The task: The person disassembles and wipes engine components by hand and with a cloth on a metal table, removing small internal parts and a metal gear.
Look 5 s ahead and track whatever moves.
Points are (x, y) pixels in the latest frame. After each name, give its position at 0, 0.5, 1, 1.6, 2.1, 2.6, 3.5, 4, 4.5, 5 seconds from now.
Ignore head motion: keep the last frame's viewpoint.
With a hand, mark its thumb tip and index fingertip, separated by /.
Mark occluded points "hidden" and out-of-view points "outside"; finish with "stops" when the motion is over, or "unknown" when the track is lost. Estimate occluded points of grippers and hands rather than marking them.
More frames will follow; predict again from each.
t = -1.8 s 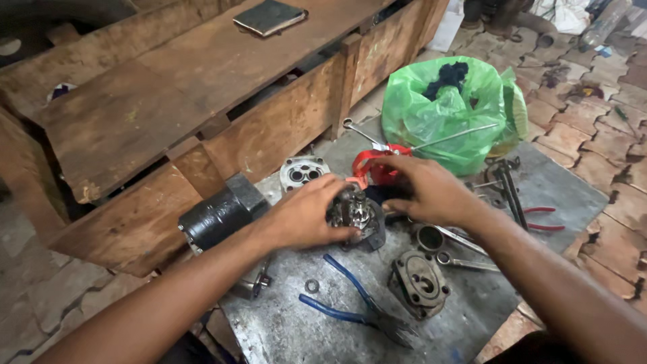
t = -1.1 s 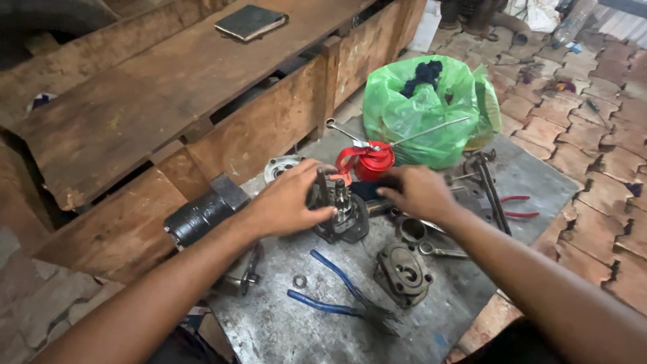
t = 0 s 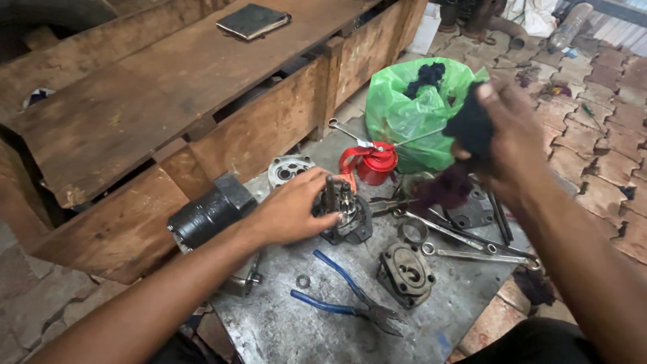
dark navy and maroon cloth: (463, 147) (470, 163) (614, 111) (398, 287) (389, 304) stops
left hand: (338, 219)/(343, 181) (337, 218)/(342, 183) (339, 220)/(344, 182) (339, 221)/(338, 182) (352, 237)/(353, 188) (334, 217)/(337, 183) (354, 211)/(362, 194) (361, 208)/(357, 197) (366, 206)/(363, 202) (369, 204)/(378, 194)
right hand: (491, 88)/(486, 91) (476, 163)/(464, 133) (571, 137)/(592, 97) (422, 297)/(374, 277) (383, 267)/(373, 248) (357, 236)/(362, 218) (351, 192)/(345, 184) (355, 193)/(361, 182) (359, 194)/(364, 179) (364, 194)/(359, 181)

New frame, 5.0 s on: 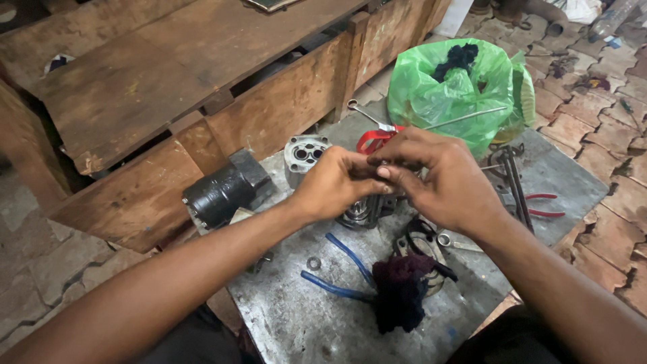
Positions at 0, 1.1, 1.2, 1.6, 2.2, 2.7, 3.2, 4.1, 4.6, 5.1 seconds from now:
left hand: (385, 187)/(396, 178) (389, 199)/(395, 186) (382, 198)/(391, 189) (388, 202)/(376, 189) (386, 201)/(380, 190) (389, 201)/(387, 192) (390, 200)/(399, 190) (393, 207)/(388, 190) (392, 206)/(395, 192) (389, 200)/(396, 190)
right hand: (383, 176)/(378, 162) (388, 180)/(372, 164) (389, 183)/(372, 165) (381, 185)/(384, 169) (380, 182)/(383, 167) (383, 179)/(382, 160) (386, 184)/(374, 173) (387, 186)/(386, 175) (392, 189)/(385, 176) (393, 188)/(385, 174)

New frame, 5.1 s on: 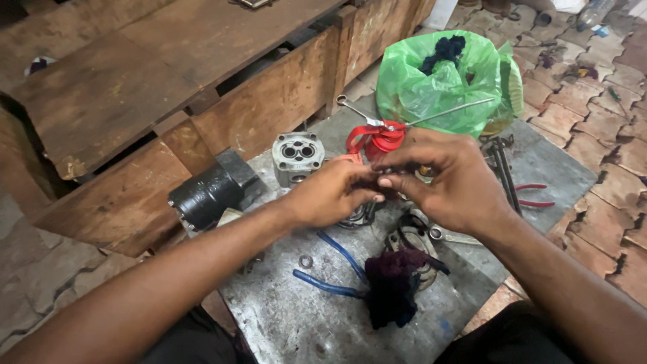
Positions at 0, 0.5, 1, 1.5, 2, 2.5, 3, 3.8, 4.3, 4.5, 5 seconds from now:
dark metal gear pump assembly: (356, 207) (358, 207) (358, 207) (361, 205) (362, 206) (363, 208) (369, 210) stops
left hand: (382, 198)/(389, 187) (390, 202)/(384, 179) (389, 200)/(387, 180) (393, 197)/(393, 180) (392, 192)/(399, 183) (396, 193)/(413, 178) (397, 192)/(399, 183) (403, 199)/(418, 191) (401, 197)/(406, 187) (402, 200)/(408, 179) (380, 202)/(400, 192)
right hand: (385, 186)/(377, 171) (385, 182)/(384, 169) (383, 182)/(383, 172) (388, 178)/(382, 161) (392, 178)/(381, 167) (395, 184)/(399, 170) (390, 182)/(422, 175) (407, 197)/(418, 181) (395, 189)/(423, 187) (398, 192)/(416, 184) (398, 214)/(378, 176)

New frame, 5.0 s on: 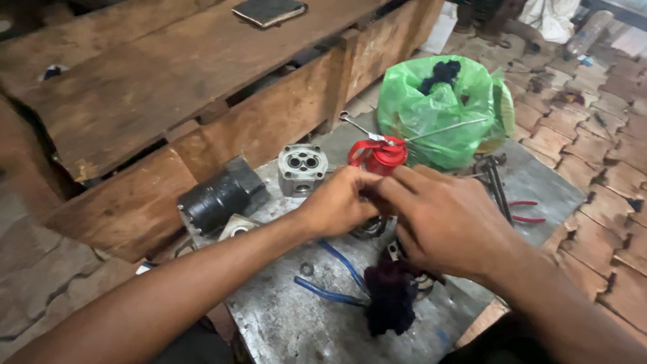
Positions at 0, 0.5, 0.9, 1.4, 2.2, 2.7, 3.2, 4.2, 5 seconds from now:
dark navy and maroon cloth: (390, 297) (390, 297) (390, 297) (390, 297) (390, 297) (390, 297) (390, 297) (449, 90) (344, 112)
left hand: (380, 210)/(399, 201) (389, 207)/(398, 198) (397, 210)/(405, 190) (347, 188)/(349, 162) (368, 231)/(388, 166) (363, 233)/(383, 163) (366, 219)/(373, 144) (377, 128)/(417, 126) (305, 85)/(356, 98)
right hand: (397, 221)/(380, 185) (393, 199)/(401, 182) (404, 196)/(408, 180) (400, 214)/(408, 200) (496, 170)/(498, 165) (454, 213)/(447, 198) (439, 221)/(425, 208) (452, 100)/(464, 77) (328, 172)/(332, 126)

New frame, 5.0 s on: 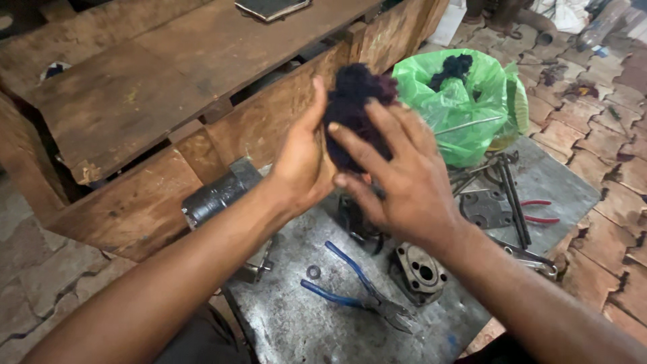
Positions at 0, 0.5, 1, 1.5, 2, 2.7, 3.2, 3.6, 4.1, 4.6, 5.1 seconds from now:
dark navy and maroon cloth: (356, 113) (268, 130) (310, 148) (319, 161) (370, 193) (368, 183) (366, 173) (348, 186) (355, 196) (347, 206) (353, 200)
blue-handled pliers: (361, 295) (350, 288) (354, 309) (390, 319) stops
small metal sleeve bushing: (313, 272) (313, 272) (313, 272) hidden hidden hidden hidden hidden hidden (377, 182) (383, 157)
left hand: (315, 86)/(369, 98) (253, 89)/(271, 93) (320, 122)/(325, 116) (314, 118)/(324, 153) (367, 178)/(393, 159) (367, 178)/(378, 150) (359, 165)/(370, 150) (363, 154)/(369, 175) (376, 196)/(380, 184) (375, 199)/(364, 208) (370, 195)/(371, 151)
right hand: (339, 177)/(344, 128) (375, 308)/(374, 299) (362, 306)/(358, 299) (323, 277)/(324, 277) (379, 205)/(377, 179) (363, 222)/(365, 170) (380, 175)/(379, 158) (378, 187)/(377, 158) (379, 203)/(373, 174) (381, 205)/(372, 176) (383, 179)/(374, 144)

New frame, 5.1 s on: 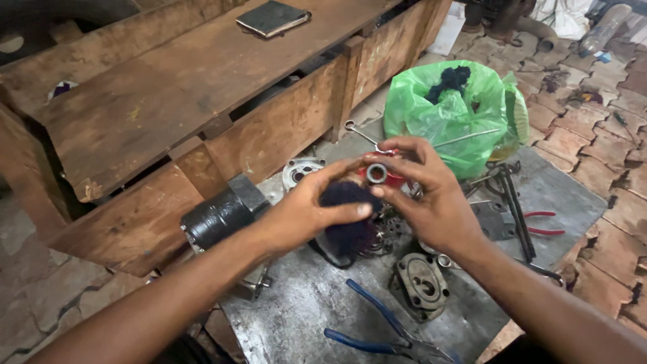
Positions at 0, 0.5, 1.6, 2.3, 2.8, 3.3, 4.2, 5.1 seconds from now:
dark navy and maroon cloth: (349, 215) (334, 204) (354, 209) (392, 202) (385, 227) (398, 222) (384, 243) (379, 254)
small metal sleeve bushing: (377, 173) (356, 177) (356, 173) (348, 179) (364, 202) (364, 186) (366, 213) (365, 217)
left hand: (365, 211)/(366, 167) (357, 199)/(349, 165) (352, 187)/(357, 158) (353, 195)/(352, 168) (363, 217)/(368, 193) (361, 206)/(363, 176) (361, 229)/(366, 205) (361, 234)/(363, 207)
right hand: (377, 195)/(368, 160) (371, 197)/(363, 193) (376, 200)/(375, 175) (405, 181)/(411, 154) (384, 177)/(389, 172) (386, 192)/(387, 177) (382, 213)/(383, 198) (383, 225)/(383, 213)

